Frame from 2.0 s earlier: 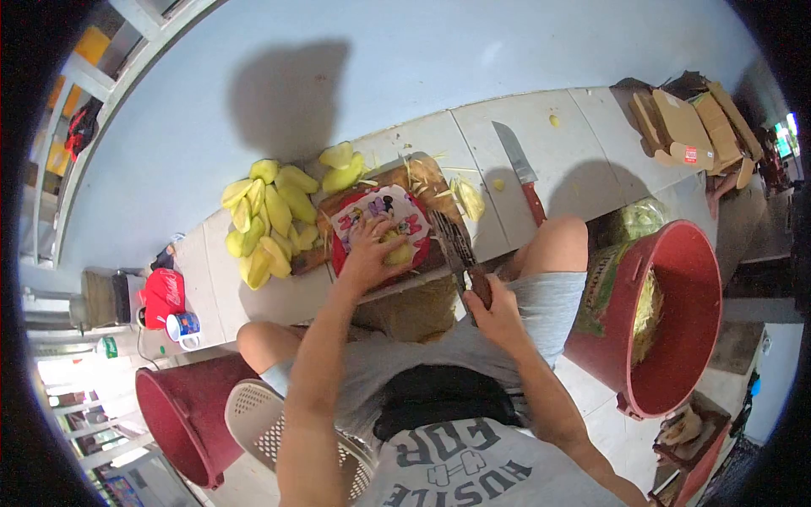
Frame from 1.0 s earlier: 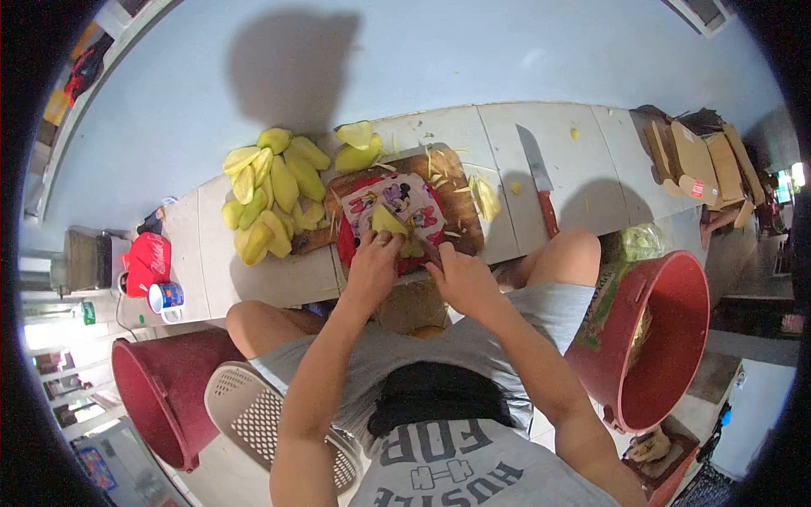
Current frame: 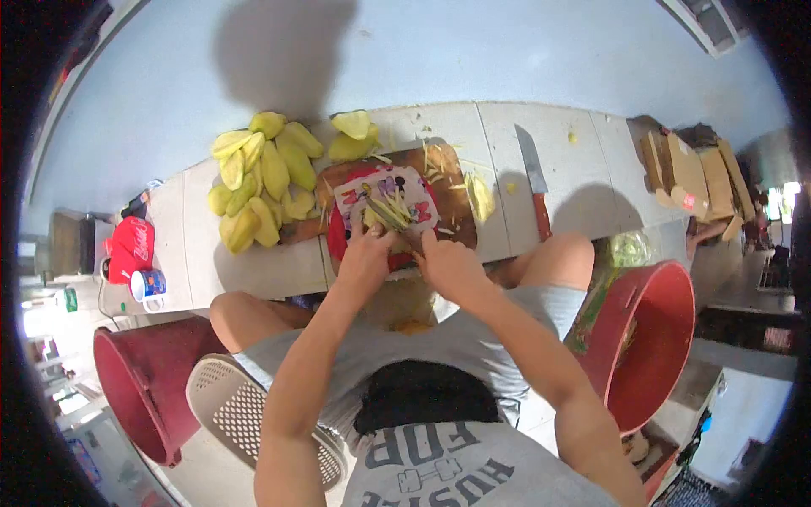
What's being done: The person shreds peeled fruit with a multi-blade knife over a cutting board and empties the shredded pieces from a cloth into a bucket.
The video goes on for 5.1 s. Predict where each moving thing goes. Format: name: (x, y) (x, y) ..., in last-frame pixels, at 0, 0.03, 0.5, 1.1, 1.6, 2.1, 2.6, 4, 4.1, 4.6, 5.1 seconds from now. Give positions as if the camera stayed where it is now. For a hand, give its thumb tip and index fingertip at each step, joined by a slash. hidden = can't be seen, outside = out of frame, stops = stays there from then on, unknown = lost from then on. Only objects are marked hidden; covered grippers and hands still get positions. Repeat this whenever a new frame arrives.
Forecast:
dark knife with brown wooden handle: (400, 228) (399, 229) (400, 235) (400, 232) (397, 235) (390, 232) (393, 236) (394, 247) (390, 250) (387, 257) (393, 256)
bunch of cut pale green fruit: (384, 215) (383, 215) (386, 219) (382, 216) (381, 219) (380, 215) (384, 217) (388, 223) (388, 222) (389, 224) (399, 225)
left hand: (382, 245)/(397, 226) (381, 247)/(396, 229) (379, 256)/(393, 241) (379, 248)/(389, 231) (379, 254)/(390, 238) (379, 250)/(390, 234) (382, 256)/(391, 244) (378, 258)/(385, 245) stops
right hand: (419, 251)/(434, 242) (417, 252)/(432, 242) (415, 259)/(429, 245) (419, 256)/(433, 245) (416, 263)/(432, 254) (409, 261)/(425, 248) (416, 266)/(431, 255) (413, 275)/(428, 265) (412, 278)/(427, 267) (412, 283)/(426, 274) (413, 281)/(428, 275)

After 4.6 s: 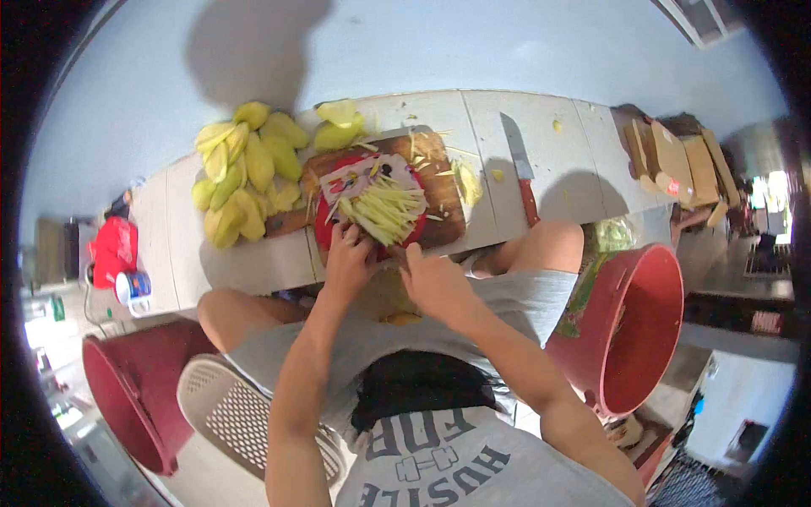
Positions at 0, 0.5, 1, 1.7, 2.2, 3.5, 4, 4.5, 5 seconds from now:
dark knife with brown wooden handle: (378, 245) (383, 244) (383, 246) (382, 252) (382, 253) (420, 247) (442, 182) (405, 160) (409, 149)
bunch of cut pale green fruit: (379, 210) (389, 211) (390, 212) (389, 214) (388, 213) (405, 204) (396, 212) (379, 213) (382, 211)
left hand: (370, 250)/(376, 236) (369, 253)/(375, 239) (368, 252)/(372, 239) (357, 254)/(366, 242) (359, 249)/(364, 235) (368, 245)/(385, 218) (324, 232)/(311, 212) (345, 234)/(336, 234) (332, 219)/(337, 207)
right hand: (404, 270)/(417, 261) (405, 268)/(419, 261) (407, 274)/(415, 266) (407, 276)/(415, 269) (398, 279)/(413, 271) (438, 279)/(435, 264) (449, 236)/(460, 217) (425, 203)/(426, 190) (418, 203)/(428, 182)

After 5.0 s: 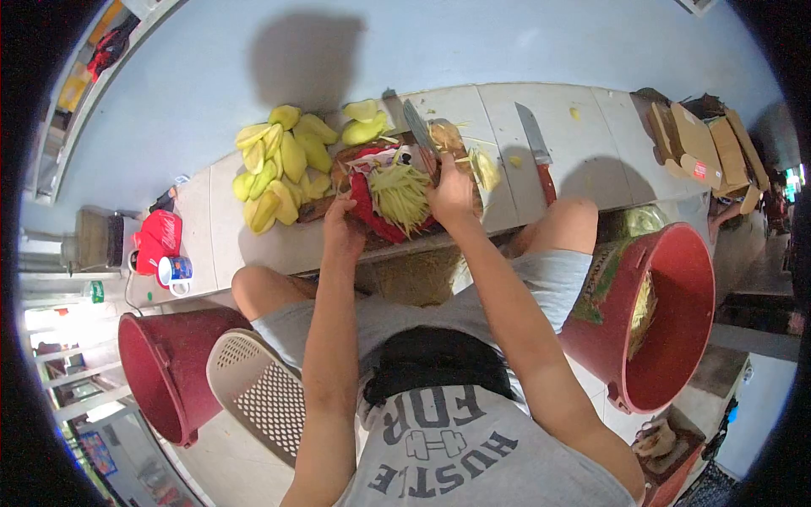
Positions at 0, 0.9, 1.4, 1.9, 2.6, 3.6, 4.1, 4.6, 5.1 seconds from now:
dark knife with brown wooden handle: (422, 137) (732, 304) (706, 274) (590, 184) (403, 186) (403, 195) (412, 199) (421, 204) (416, 199)
red and white cartoon-print cloth: (390, 190) (655, 287) (595, 191) (365, 141) (401, 184) stops
bunch of cut pale green fruit: (399, 193) (663, 315) (645, 307) (645, 307) hidden hidden hidden hidden hidden
peeled pale green fruit piece: hidden hidden hidden hidden (272, 196) (362, 178) (383, 187) (397, 189) (398, 188)
left hand: (354, 200)/(359, 190) (670, 282)/(672, 277) (597, 182)/(606, 170) (332, 139)/(347, 127) (282, 200)/(263, 192) (347, 198)/(353, 190) (392, 198)/(368, 186) (398, 204)/(388, 192) (403, 203)/(395, 185)
right hand: (433, 186)/(442, 166) (706, 320)/(721, 320) (682, 295)/(693, 295) (577, 230)/(593, 216) (414, 217)/(428, 210) (412, 223)/(424, 213) (420, 231)/(433, 224) (431, 233)/(446, 229) (427, 233)/(442, 231)

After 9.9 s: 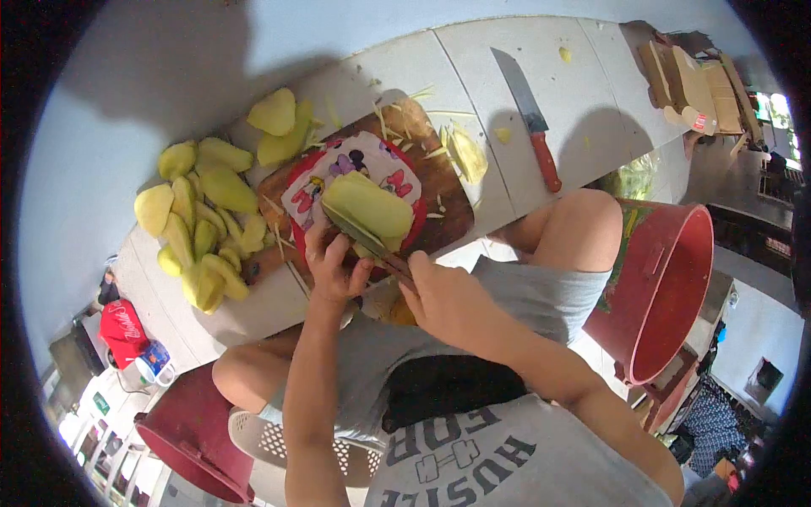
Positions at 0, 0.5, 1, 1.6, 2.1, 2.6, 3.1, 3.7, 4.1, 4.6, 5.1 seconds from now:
dark knife with brown wooden handle: (374, 247) (377, 264) (370, 242) (379, 261) (385, 267) (384, 269) (379, 273) (385, 272) (374, 263) (363, 248) (409, 229)
left hand: (371, 256)/(349, 230) (369, 260)/(354, 229) (373, 252)/(353, 231) (372, 255)/(354, 231) (370, 254)/(350, 233) (369, 257)/(349, 236) (367, 255)/(351, 233) (367, 256)/(351, 237) (370, 256)/(350, 235) (359, 253)/(349, 235) (371, 236)/(349, 218)
right hand: (405, 286)/(422, 274) (422, 318)/(438, 306) (402, 283)/(418, 269) (409, 304)/(428, 291) (416, 313)/(434, 299) (416, 318)/(435, 308) (411, 313)/(430, 303) (416, 318)/(432, 309) (401, 304)/(418, 291) (389, 288)/(404, 276) (439, 282)/(454, 257)

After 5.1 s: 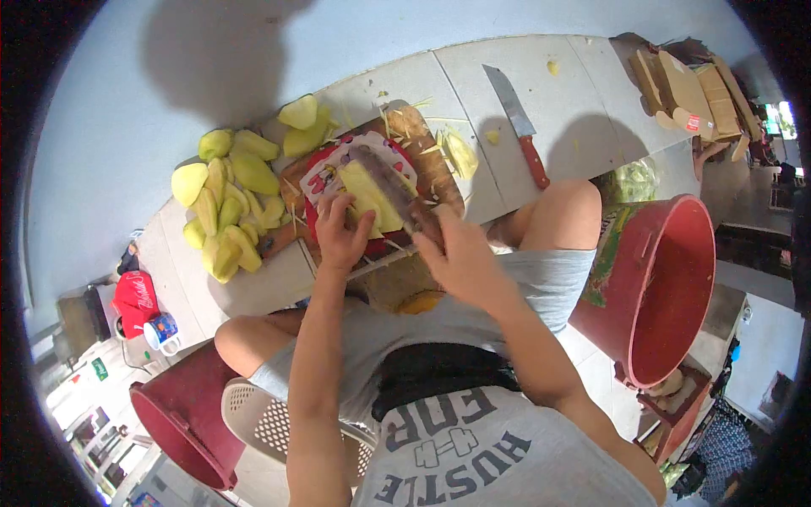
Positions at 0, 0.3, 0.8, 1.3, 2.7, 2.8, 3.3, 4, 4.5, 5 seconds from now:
dark knife with brown wooden handle: (395, 193) (460, 176) (462, 179) (460, 180) (422, 210) (409, 209) (385, 196) (375, 190) (373, 194) (371, 199)
peeled pale green fruit piece: (370, 199) (384, 192) (391, 191) (383, 196) (363, 204) (363, 204) (362, 204) (362, 200) stops
left hand: (371, 214)/(353, 196) (410, 233)/(397, 184) (415, 222)/(401, 166) (409, 208)/(394, 173) (348, 234)/(332, 211) (353, 239)/(344, 216) (360, 231)/(364, 205) (361, 220)/(364, 198) (360, 224)/(363, 213) (358, 225)/(363, 210)
right hand: (419, 238)/(433, 221) (470, 217)/(481, 215) (469, 219)/(480, 208) (466, 224)/(477, 215) (429, 233)/(444, 221) (419, 234)/(435, 222) (406, 218)/(421, 205) (408, 216)/(412, 204) (407, 220)/(415, 205) (406, 229)/(418, 215)

